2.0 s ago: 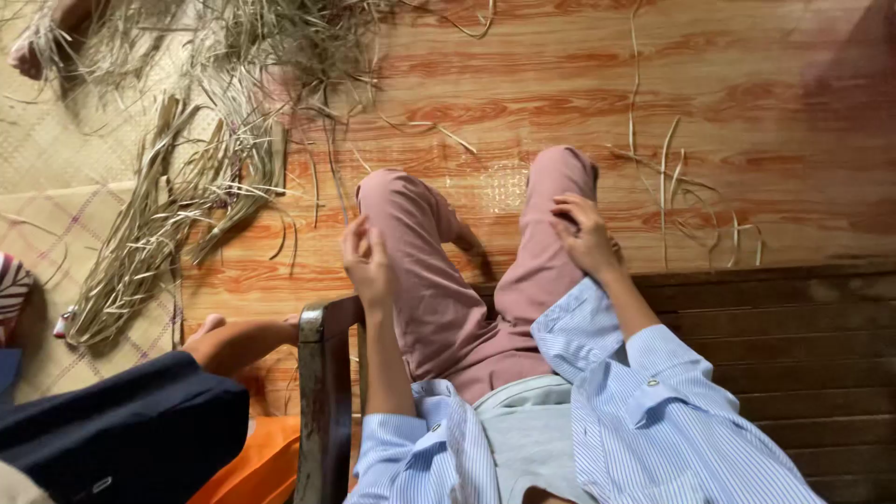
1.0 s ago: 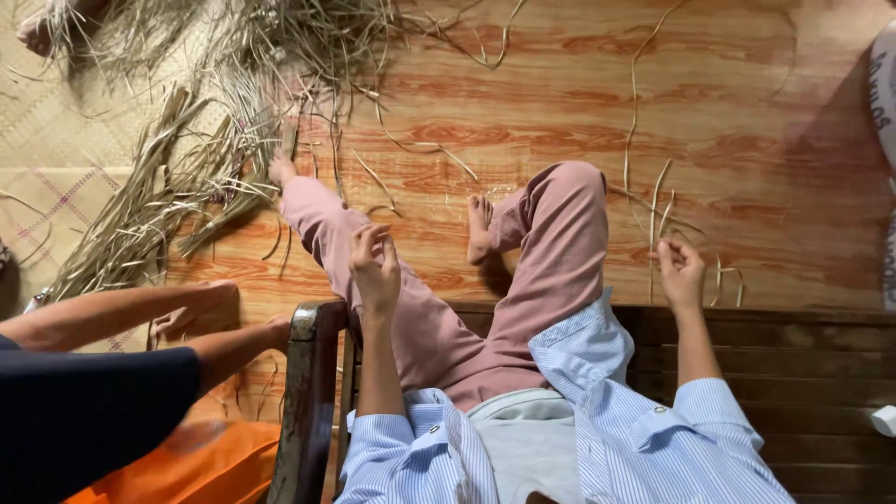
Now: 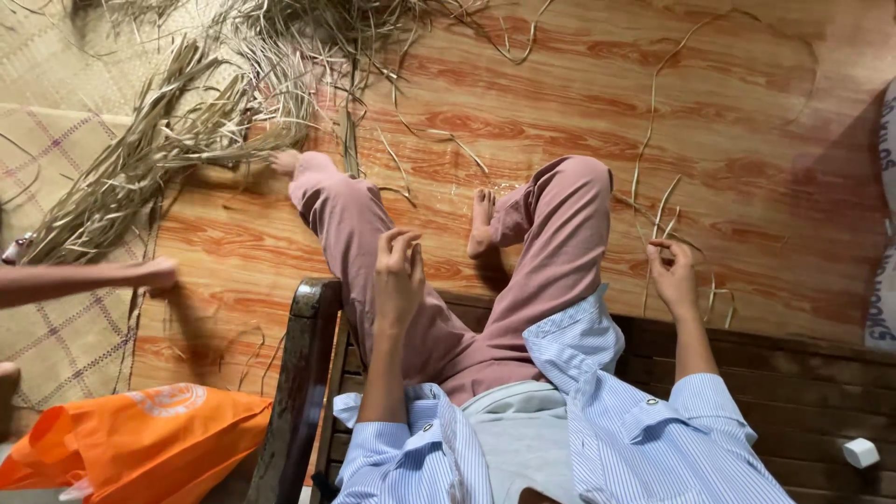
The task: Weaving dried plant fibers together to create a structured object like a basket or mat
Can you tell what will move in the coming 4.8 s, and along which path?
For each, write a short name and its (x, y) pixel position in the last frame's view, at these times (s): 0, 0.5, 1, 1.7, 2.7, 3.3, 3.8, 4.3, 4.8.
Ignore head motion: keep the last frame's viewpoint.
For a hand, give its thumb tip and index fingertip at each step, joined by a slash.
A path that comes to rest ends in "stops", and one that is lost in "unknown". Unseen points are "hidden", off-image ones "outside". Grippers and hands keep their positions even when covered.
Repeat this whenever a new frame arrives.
left hand: (417, 248)/(419, 237) (441, 249)/(445, 238) (458, 260)/(463, 249) (461, 279)/(467, 270) (455, 288)/(457, 280) (454, 290)/(455, 279) (435, 281)/(430, 264) (563, 257)/(574, 214) (652, 374)/(718, 280)
right hand: (650, 247)/(651, 243) (645, 237)/(648, 230) (630, 219)/(636, 212) (636, 231)/(641, 221) (646, 236)/(651, 227) (637, 242)/(643, 230) (508, 238)/(560, 195) (495, 244)/(541, 191) (476, 248)/(517, 189)

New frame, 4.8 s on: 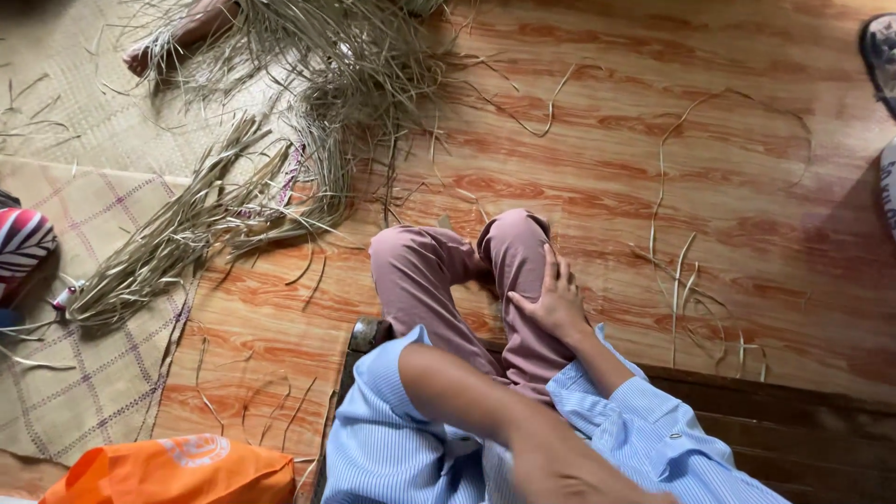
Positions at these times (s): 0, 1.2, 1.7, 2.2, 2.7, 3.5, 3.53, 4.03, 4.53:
partly woven straw basket: hidden hidden hidden (440, 129) (440, 129) (440, 129) (440, 129) (440, 129) (520, 80)
left hand: (713, 395)/(762, 309) (354, 150)/(347, 147) (373, 92)/(334, 68) (401, 76)/(398, 90) (445, 199)/(409, 200) (487, 190)/(483, 208) (487, 188)/(483, 206) (490, 167)/(495, 167) (547, 85)/(566, 53)
right hand: (509, 298)/(547, 243) (496, 297)/(531, 234) (491, 278)/(519, 216) (502, 270)/(531, 214) (514, 260)/(552, 210) (518, 256)/(554, 209) (518, 255)/(554, 208) (519, 252)/(553, 207) (533, 143)/(549, 108)

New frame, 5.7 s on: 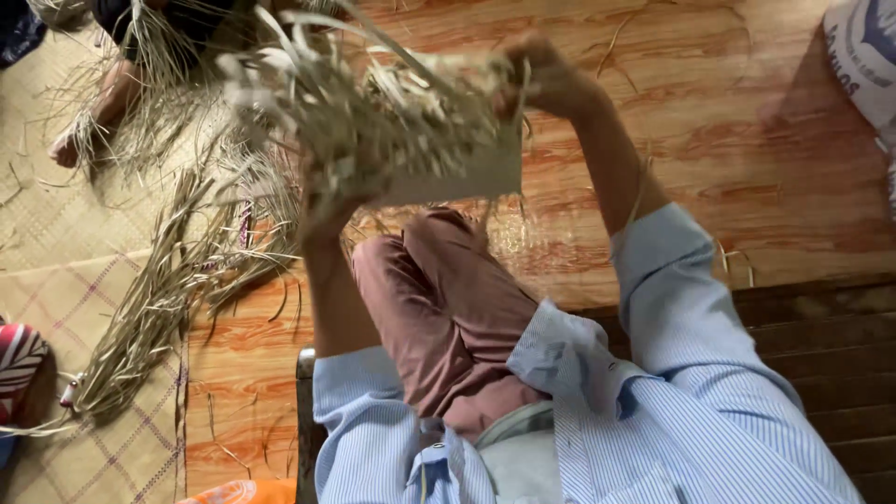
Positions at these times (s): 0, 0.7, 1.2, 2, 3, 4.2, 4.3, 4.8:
partly woven straw basket: (406, 133) (456, 170) (480, 205) (393, 242) (431, 197) (463, 203) (448, 180) (440, 154)
left hand: (344, 158)/(352, 146) (379, 175)/(410, 172) (406, 197)/(417, 192) (321, 241)/(343, 223) (375, 198)/(374, 196) (425, 179)/(419, 177) (404, 159)/(398, 159) (375, 144)/(372, 126)
right hand: (493, 98)/(508, 87) (513, 117)/(498, 119) (541, 177)/(519, 156) (430, 218)/(439, 229) (476, 184)/(481, 153) (506, 163)/(512, 166) (510, 136)/(489, 136) (498, 106)/(492, 112)

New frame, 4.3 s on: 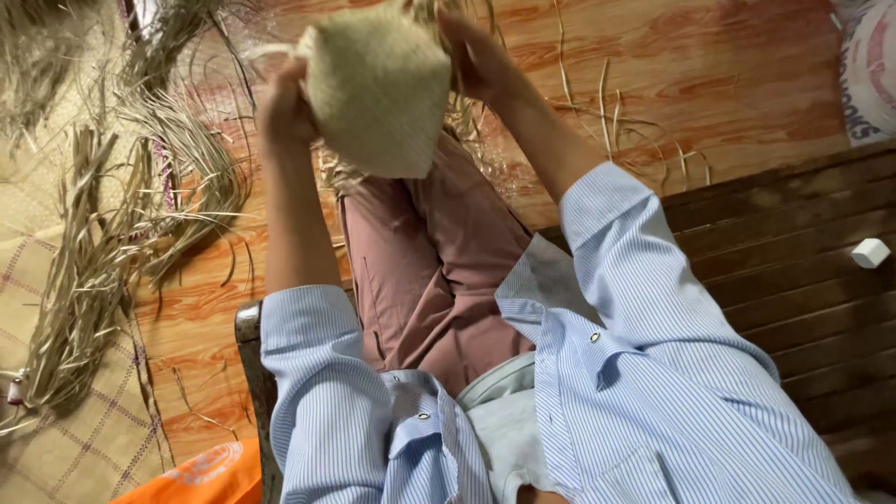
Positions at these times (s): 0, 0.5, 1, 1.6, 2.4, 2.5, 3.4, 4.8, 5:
partly woven straw basket: (378, 92) (359, 59) (373, 98) (355, 92) (342, 92) (344, 91) (386, 165) (403, 182) (408, 184)
left hand: (320, 70)/(312, 70) (258, 35)/(257, 16) (368, 179)/(382, 155) (291, 131)/(312, 130) (282, 118)/(296, 115) (281, 118)/(284, 125) (328, 189)/(288, 156) (389, 208)/(396, 199) (398, 207)/(395, 201)
right hand: (434, 16)/(411, 23) outside (422, 78)/(386, 21) (429, 130)/(405, 62) (414, 141)/(400, 88) (421, 146)/(408, 81) (448, 79)/(455, 51) unknown

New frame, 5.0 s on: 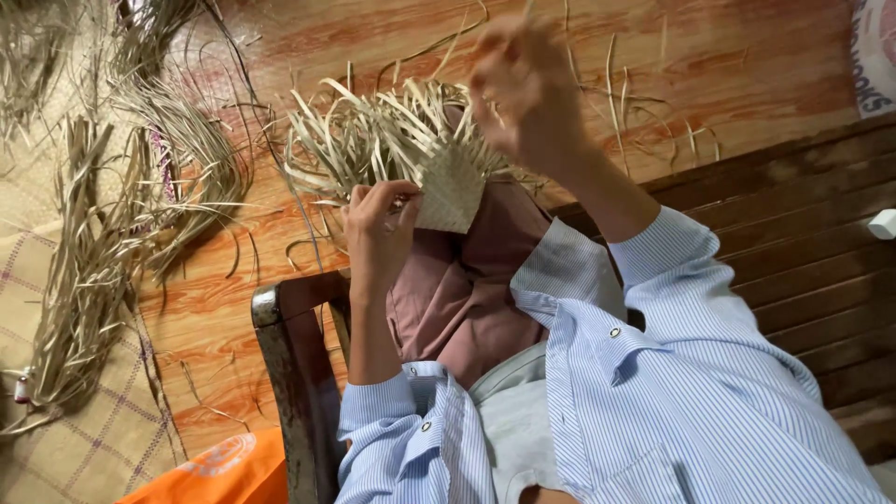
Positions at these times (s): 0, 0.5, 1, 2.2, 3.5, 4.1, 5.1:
left hand: (421, 197)/(418, 191) (416, 202)/(413, 193) (424, 204)/(423, 201) (421, 204)/(422, 199) (424, 195)/(415, 185) (423, 192)/(421, 167) (423, 187)/(417, 176)
right hand: (468, 83)/(478, 75) (453, 169)/(452, 151) (438, 156)/(439, 152) (447, 181)/(438, 165) (433, 193)/(437, 172) (430, 177)/(432, 163) (857, 34)/(881, 8)

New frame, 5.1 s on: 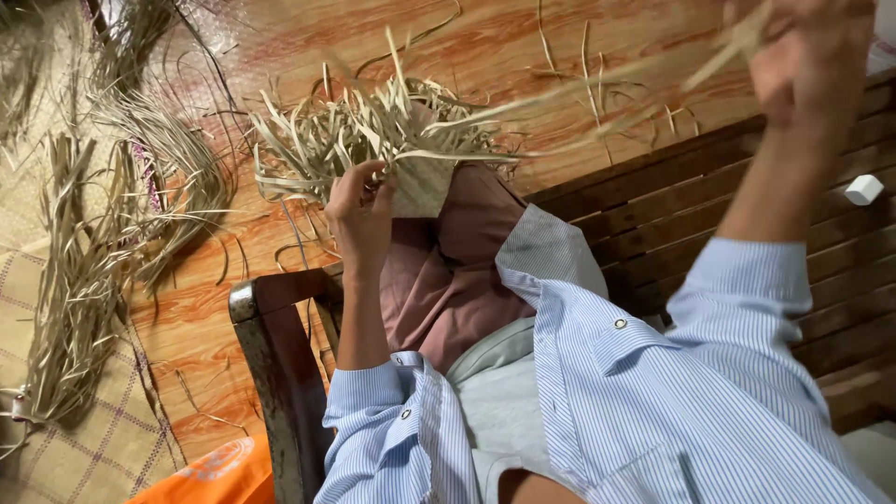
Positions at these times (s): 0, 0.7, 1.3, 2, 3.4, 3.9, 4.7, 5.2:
left hand: (392, 177)/(385, 166) (399, 191)/(384, 172) (423, 191)/(414, 173) (411, 182)/(396, 163) (402, 194)/(376, 155) (412, 191)/(383, 160) (409, 200)/(387, 172) (399, 203)/(376, 184)
right hand: outside (416, 178)/(410, 168) (433, 185)/(444, 176) (506, 231)/(516, 227) (426, 31)/outside (421, 159)/(421, 149) (411, 164)/(417, 161) (412, 165)/(418, 162)

